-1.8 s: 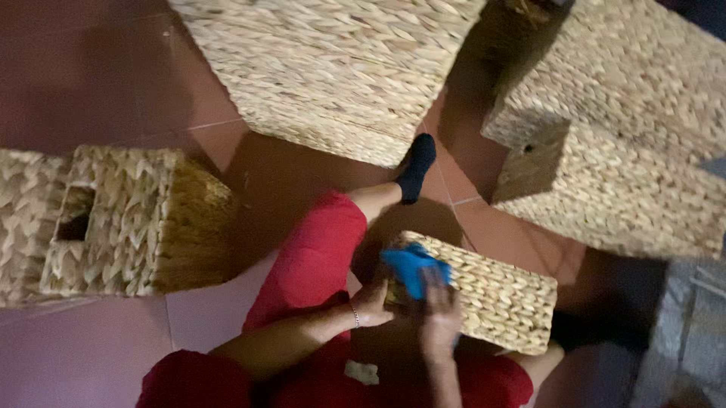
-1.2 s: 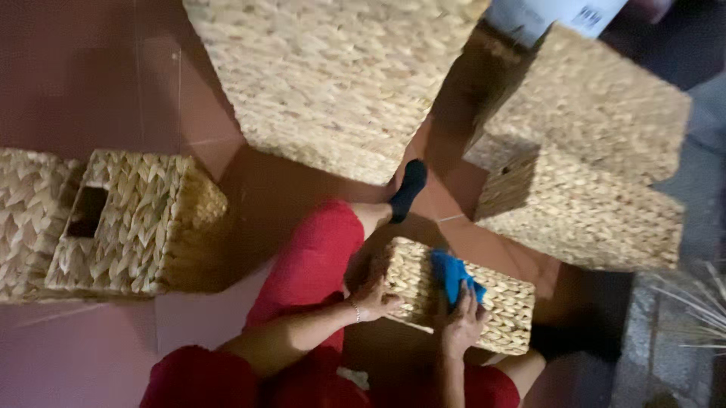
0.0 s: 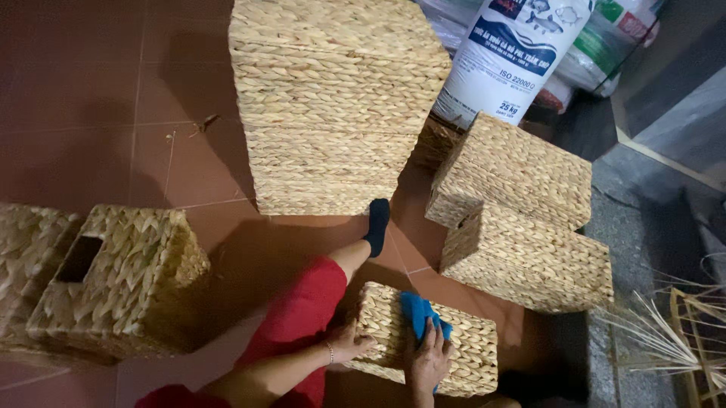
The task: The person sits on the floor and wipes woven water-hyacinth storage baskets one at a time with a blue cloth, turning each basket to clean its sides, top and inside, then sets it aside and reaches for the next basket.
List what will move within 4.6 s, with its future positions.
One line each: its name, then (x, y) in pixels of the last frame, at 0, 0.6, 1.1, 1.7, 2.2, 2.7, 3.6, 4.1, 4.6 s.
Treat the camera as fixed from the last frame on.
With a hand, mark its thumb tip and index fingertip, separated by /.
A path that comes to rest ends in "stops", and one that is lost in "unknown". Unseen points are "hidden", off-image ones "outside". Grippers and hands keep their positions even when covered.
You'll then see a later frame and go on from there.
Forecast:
blue cloth: (423, 316) (395, 308) (363, 305) (504, 360) (536, 349) (411, 320) (448, 317) (486, 311) (401, 334)
small woven basket with handle slots: (424, 339) (421, 340) (419, 344) (420, 338) (440, 328) (420, 336) (430, 341) (427, 346) (440, 335)
left hand: (376, 343)/(357, 316) (354, 366)/(350, 314) (350, 364)/(353, 325) (365, 350)/(363, 311) (357, 306)/(359, 306) (356, 310)/(357, 309) (398, 304)/(392, 316) stops
right hand: (412, 335)/(430, 319) (407, 338)/(403, 312) (368, 328)/(370, 304) (502, 366)/(515, 369) (533, 361)/(541, 356) (412, 364)/(425, 326) (449, 351)/(452, 318) (480, 331)/(496, 309) (379, 372)/(396, 343)

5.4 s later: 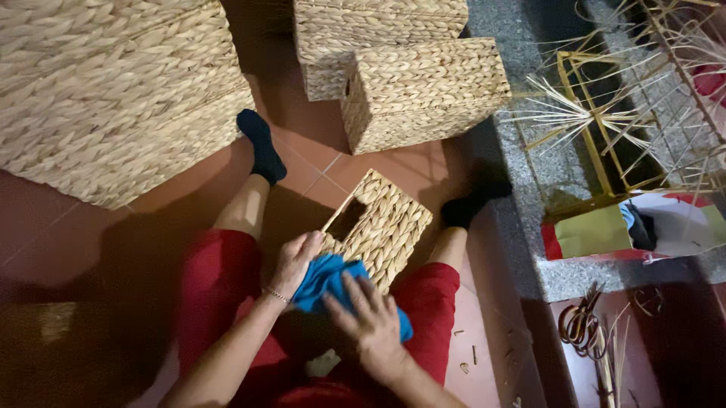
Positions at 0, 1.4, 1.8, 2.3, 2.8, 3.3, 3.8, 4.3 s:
blue cloth: (331, 282) (339, 268) (394, 193) (417, 206) (407, 268) (350, 303) (367, 251) (361, 246)
small woven basket with handle slots: (369, 238) (369, 236) (356, 252) (353, 262) (347, 285) (384, 248) stops
left hand: (315, 234)/(321, 248) (312, 237)/(316, 252) (313, 239)/(317, 250) (317, 229)/(326, 240) (343, 223)/(345, 229) (323, 264)/(324, 270) stops
right hand: (349, 320)/(330, 290) (355, 301)/(340, 270) (399, 219)/(403, 193) (427, 220)/(434, 200) (417, 296)/(427, 268) (356, 321)/(359, 295) (386, 268)/(371, 247) (378, 275)/(361, 247)

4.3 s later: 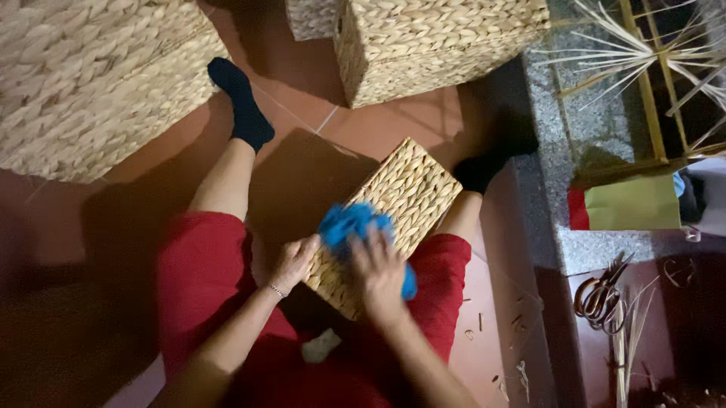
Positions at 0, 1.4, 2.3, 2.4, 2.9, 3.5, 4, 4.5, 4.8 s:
blue cloth: (355, 230) (430, 163) (409, 162) (396, 175) (363, 239) (330, 285) (410, 164) (362, 237) (431, 169)
small woven basket with handle slots: (386, 224) (371, 235) (377, 224) (381, 223) (381, 228) (384, 221) (371, 237) (381, 225) (373, 235)
left hand: (313, 238)/(322, 242) (325, 235)/(321, 258) (332, 228)/(337, 237) (333, 226)/(338, 238) (320, 229)/(332, 239) (311, 237)/(319, 248) (320, 243)/(322, 249) (315, 238)/(318, 256) (314, 240)/(319, 247)
right hand: (375, 261)/(355, 233) (425, 183)/(432, 164) (386, 187)/(377, 157) (385, 194)/(376, 165) (384, 269)/(366, 242) (338, 323)/(325, 296) (409, 190)/(411, 164) (379, 264)/(368, 239) (431, 200)/(428, 172)

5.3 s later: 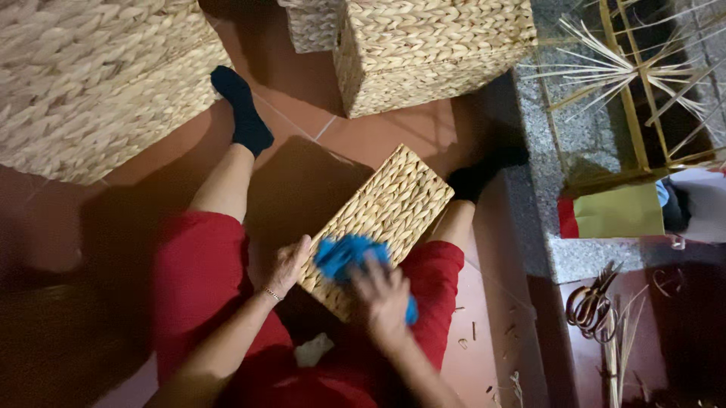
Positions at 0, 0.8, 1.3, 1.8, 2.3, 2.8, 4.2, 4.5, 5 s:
blue cloth: (352, 260) (440, 212) (363, 207) (302, 260) (409, 181) (353, 252) (293, 240) (387, 172) (310, 276)
small woven basket with handle slots: (377, 227) (353, 232) (337, 238) (342, 234) (333, 237) (343, 231) (349, 226) (337, 233) (349, 224)
left hand: (306, 239)/(306, 258) (270, 214)/(293, 218) (234, 218)/(262, 216) (238, 221)/(268, 217) (243, 222)/(259, 217) (252, 223)/(264, 221) (259, 225)/(273, 222) (262, 226)/(260, 218) (261, 226)/(265, 217)
right hand: (369, 288)/(354, 262) (441, 228)/(450, 212) (373, 240)/(372, 213) (328, 293)/(308, 266) (409, 196)/(415, 178) (364, 282)/(358, 255) (301, 275)/(295, 245) (393, 196)/(391, 171) (334, 307)/(322, 276)

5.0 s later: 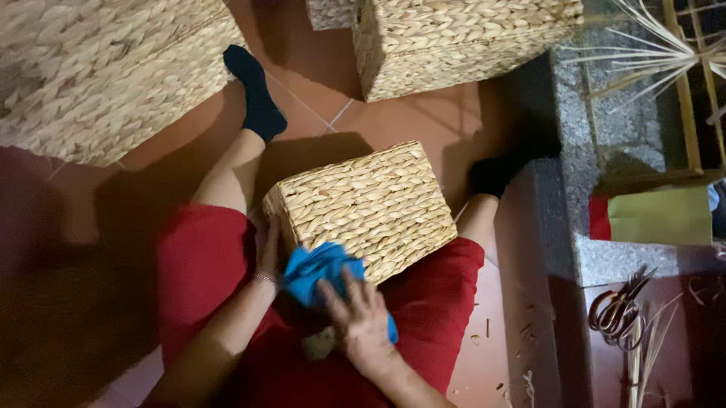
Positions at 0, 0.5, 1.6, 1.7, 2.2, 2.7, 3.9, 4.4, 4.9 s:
blue cloth: (321, 274) (457, 206) hidden hidden hidden hidden (429, 244) (434, 289) (442, 235)
small woven basket with handle slots: (363, 218) (361, 222) (365, 260) (349, 272) hidden outside hidden hidden hidden
long woven basket with handle slots: (465, 43) (465, 43) (465, 43) (465, 43) (465, 43) (465, 43) (465, 43) (465, 43) (471, 13)
left hand: (273, 218)/(277, 207) (278, 225)/(275, 216) (333, 239)/(338, 247) (288, 250)/(306, 243) unknown
right hand: (345, 307)/(333, 276) (456, 219)/(465, 206) (425, 223)/(422, 215) (418, 222)/(415, 214) (384, 233)/(374, 219) (390, 239)/(375, 223) (443, 244)/(430, 232) (454, 251)/(445, 239) (452, 232)/(444, 227)

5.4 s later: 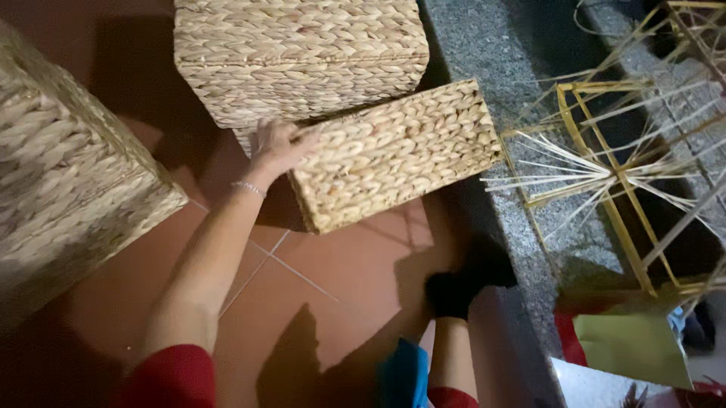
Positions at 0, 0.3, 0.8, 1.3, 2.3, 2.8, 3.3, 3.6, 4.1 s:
blue cloth: (405, 374) (398, 374) outside (358, 284) (326, 299) (350, 315) outside (320, 303) outside
long woven basket with handle slots: (395, 155) (408, 209) (333, 356) (317, 365) (321, 356) (323, 353) (325, 348) (318, 363) (323, 341)
left hand: (317, 139)/(295, 145) (344, 206)/(324, 214) (218, 400)/(229, 397) (206, 400)/outside (206, 382)/(219, 391) (209, 382)/(224, 396) (206, 384)/(218, 401) (210, 383)/(227, 393) (206, 382)/(225, 381)
right hand: (417, 367)/(410, 360) (417, 379)/(411, 368) outside (396, 309)/(366, 279) (350, 347)/(324, 311) (382, 352)/(356, 322) outside (349, 331)/(322, 306) outside

